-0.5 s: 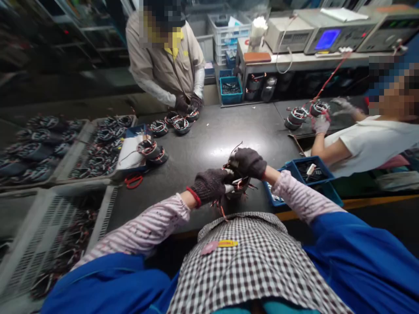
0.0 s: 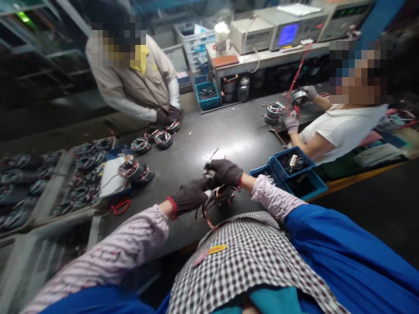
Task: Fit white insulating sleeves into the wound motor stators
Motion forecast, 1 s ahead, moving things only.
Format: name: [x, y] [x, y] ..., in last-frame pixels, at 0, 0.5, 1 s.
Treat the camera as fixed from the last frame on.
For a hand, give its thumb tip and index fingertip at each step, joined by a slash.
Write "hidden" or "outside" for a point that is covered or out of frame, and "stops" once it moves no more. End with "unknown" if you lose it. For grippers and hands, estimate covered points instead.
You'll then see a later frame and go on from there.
left hand: [212, 192]/[216, 188] [208, 171]/[205, 159] [220, 162]/[212, 146]
right hand: [208, 173]/[205, 173] [208, 176]/[207, 176] [215, 163]/[212, 161]

